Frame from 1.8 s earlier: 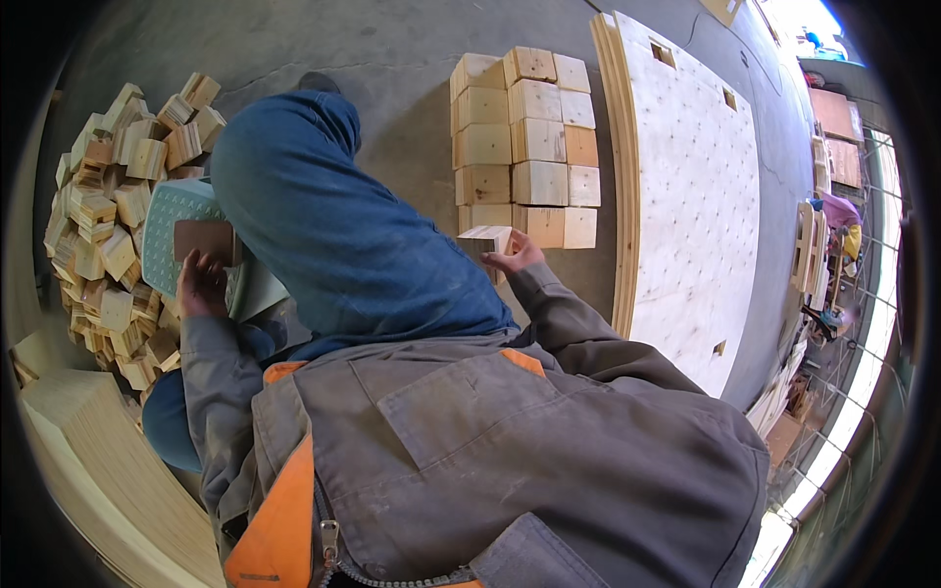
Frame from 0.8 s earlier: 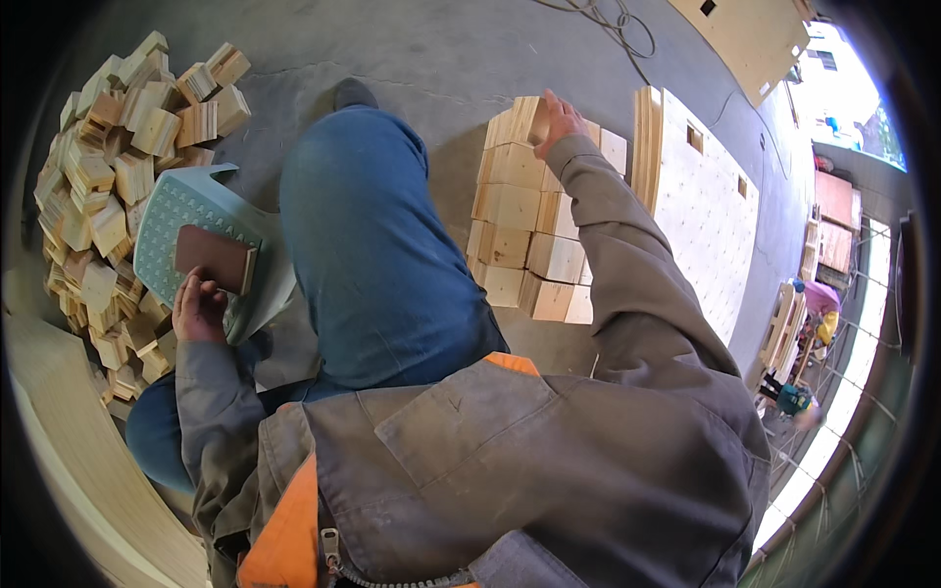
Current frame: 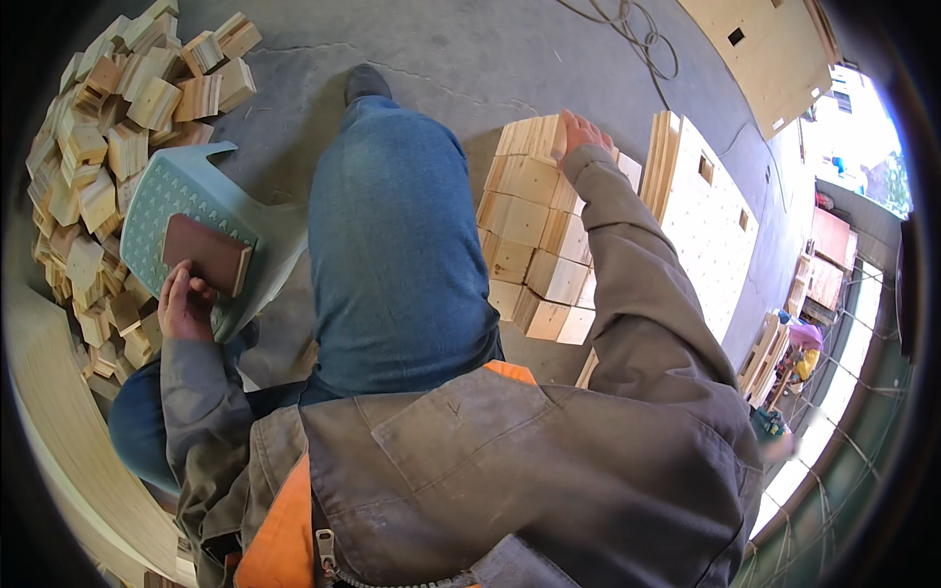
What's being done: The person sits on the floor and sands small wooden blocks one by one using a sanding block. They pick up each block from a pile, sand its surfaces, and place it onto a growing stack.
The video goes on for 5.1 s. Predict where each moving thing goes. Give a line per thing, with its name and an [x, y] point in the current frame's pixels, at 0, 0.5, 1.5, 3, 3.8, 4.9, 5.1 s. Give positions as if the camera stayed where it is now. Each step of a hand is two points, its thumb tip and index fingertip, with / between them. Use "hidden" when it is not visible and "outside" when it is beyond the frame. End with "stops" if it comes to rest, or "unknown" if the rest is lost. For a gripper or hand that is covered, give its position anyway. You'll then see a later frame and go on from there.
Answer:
pale wooden block: [556, 138] [559, 138] [552, 164] stops
reddish-brown sanding block: [204, 254] [208, 254] [187, 288] [189, 299] [182, 290] [187, 274] [191, 271]
left hand: [179, 272]/[185, 261] [181, 270]/[188, 260] [150, 276]/[160, 266] [115, 273]/[118, 242] [91, 331]/[87, 306] [158, 373]/[152, 377] [189, 370]/[166, 372]
right hand: [560, 157]/[566, 112] [561, 152]/[569, 109] [550, 75]/[573, 27] [263, 200]/[259, 160] [243, 268]/[228, 215] [261, 267]/[236, 209] [266, 266]/[237, 208]

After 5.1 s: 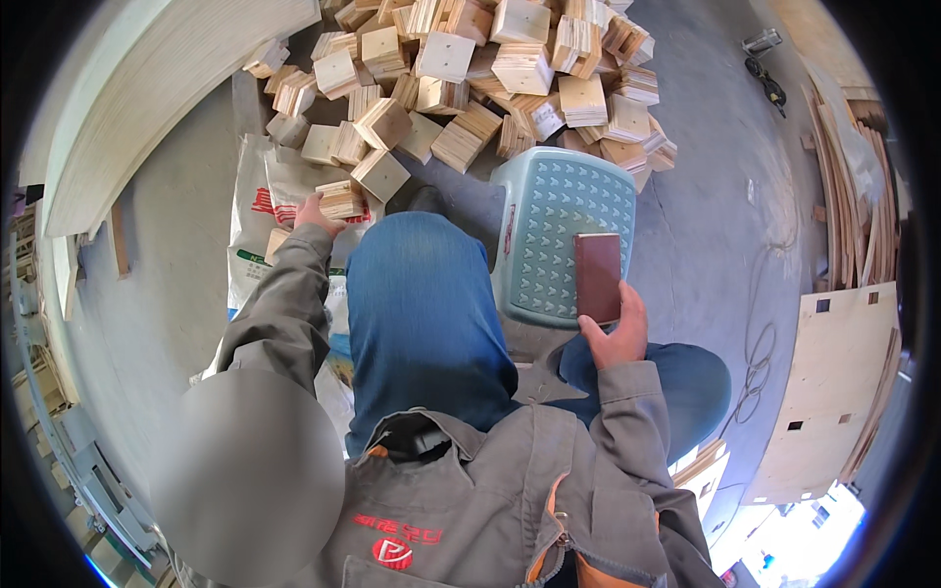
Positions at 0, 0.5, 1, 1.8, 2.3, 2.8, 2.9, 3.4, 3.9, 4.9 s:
reddish-brown sanding block: [597, 278] [595, 271] [594, 273] [587, 287] [589, 288] [592, 286] [589, 284] [589, 281] [589, 280] [626, 278]
layered plywood block: [341, 200] [348, 197] [333, 204] [301, 105] [565, 237] [538, 238] [536, 232] [538, 232] [539, 234] [559, 227]
left hand: [341, 224]/[318, 191] [343, 226]/[333, 180] [337, 230]/[311, 201] [300, 137]/[250, 83] [557, 247]/[522, 182] [536, 227]/[492, 193] [528, 214]/[490, 201] [529, 211]/[494, 200] [532, 214]/[487, 201] [521, 204]/[511, 186]
right hand: [584, 320]/[623, 281] [587, 320]/[623, 281] [588, 315]/[621, 278] [571, 310]/[603, 268] [567, 309]/[603, 268] [564, 304]/[603, 262] [560, 294]/[596, 252] [553, 289]/[583, 246] [557, 283]/[586, 243] [595, 280]/[623, 253]

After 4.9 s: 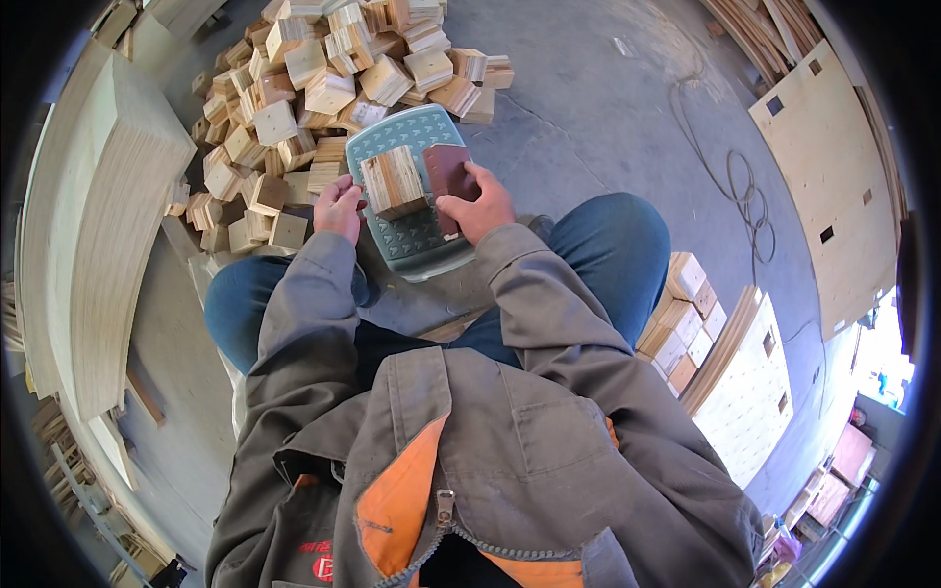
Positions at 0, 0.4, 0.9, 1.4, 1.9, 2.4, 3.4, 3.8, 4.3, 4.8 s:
reddish-brown sanding block: [450, 179] [461, 180] [484, 181] [473, 189] [460, 190] [458, 183] [453, 174] [458, 199] [459, 176] [434, 184]
layered plywood block: [393, 182] [394, 179] [420, 189] [433, 198] [437, 198] [442, 193] [438, 193] [445, 192] [447, 192] [439, 196]
left hand: [357, 186]/[352, 179] [395, 219]/[359, 162] [428, 222]/[392, 169] [441, 237]/[398, 172] [446, 233]/[411, 172] [448, 227]/[415, 176] [448, 222]/[414, 174] stops
right hand: [441, 201]/[466, 166] [451, 194]/[478, 163] [471, 196]/[499, 166] [467, 220]/[490, 169] [455, 222]/[460, 167] [454, 212]/[458, 158] [453, 199]/[456, 151] [459, 228]/[458, 179] [456, 201]/[449, 160] [436, 209]/[423, 170]

